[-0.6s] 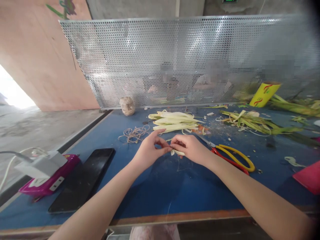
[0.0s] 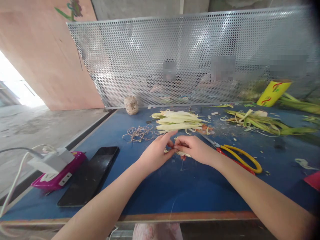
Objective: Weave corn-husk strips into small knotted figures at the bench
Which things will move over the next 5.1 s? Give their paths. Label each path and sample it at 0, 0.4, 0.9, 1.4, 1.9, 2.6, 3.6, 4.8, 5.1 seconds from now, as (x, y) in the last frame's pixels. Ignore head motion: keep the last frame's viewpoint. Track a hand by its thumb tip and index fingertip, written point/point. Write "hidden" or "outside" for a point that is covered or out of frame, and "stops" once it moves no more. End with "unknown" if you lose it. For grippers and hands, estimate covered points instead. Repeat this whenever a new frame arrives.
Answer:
small knotted corn-husk figure: (176, 152) (178, 153) (177, 147) (176, 145) (176, 142) (177, 148) (177, 149) (181, 149) (180, 146)
left hand: (175, 150)/(177, 133) (174, 150)/(178, 132) (174, 143)/(174, 120) (174, 143)/(172, 117) (170, 143)/(169, 120) (172, 146)/(178, 132) (171, 148)/(176, 133) (174, 149)/(182, 141) (171, 145)/(182, 139)
right hand: (175, 148)/(178, 152) (176, 146)/(178, 150) (175, 141)/(172, 145) (177, 141)/(174, 143) (176, 137)/(177, 140) (175, 146)/(174, 146) (173, 146)/(174, 150) (175, 144)/(174, 152) (178, 143)/(175, 141)

